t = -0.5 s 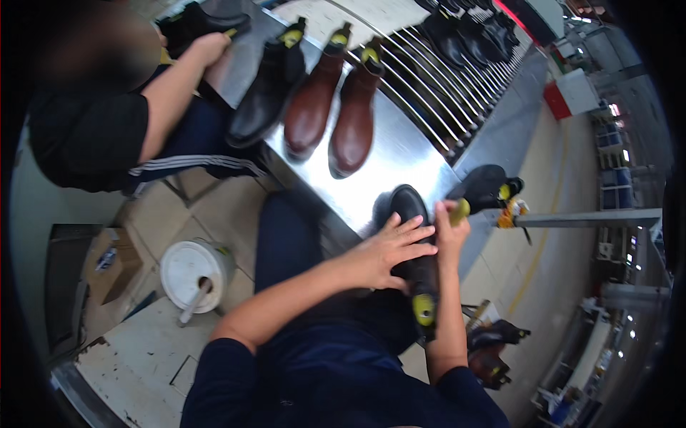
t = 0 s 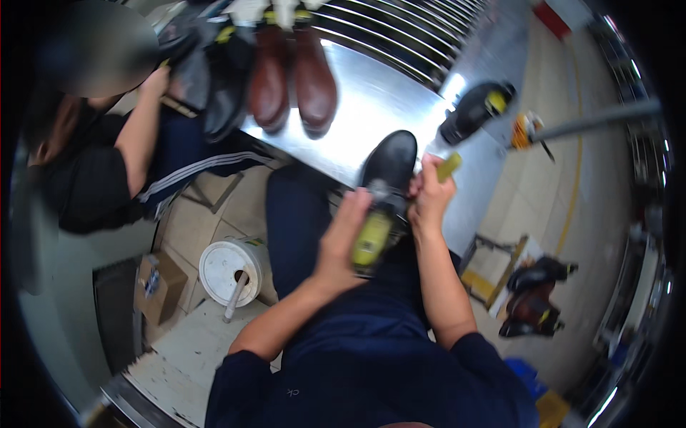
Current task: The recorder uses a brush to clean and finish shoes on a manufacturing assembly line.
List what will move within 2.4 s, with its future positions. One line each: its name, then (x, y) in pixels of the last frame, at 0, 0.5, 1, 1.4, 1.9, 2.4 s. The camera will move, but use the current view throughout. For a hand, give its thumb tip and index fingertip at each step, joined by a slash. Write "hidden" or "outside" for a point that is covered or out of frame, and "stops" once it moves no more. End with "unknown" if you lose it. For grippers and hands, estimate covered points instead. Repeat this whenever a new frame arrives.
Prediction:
black leather ankle boot: (384, 198) (345, 249) (353, 252) (356, 249) (362, 252) (152, 426)
yellow-green handled brush: (438, 175) (443, 191) (429, 161) (407, 150) (423, 116) (411, 115)
left hand: (379, 246)/(365, 197) (317, 289)/(312, 259) (321, 282)/(323, 264) (326, 280)/(329, 263) (354, 283)/(340, 247) (162, 427)/(161, 427)
right hand: (431, 156)/(429, 161) (445, 163)/(435, 169) (416, 139)/(414, 146) (392, 133)/(392, 138) (408, 99)/(405, 105) (402, 96)/(393, 98)

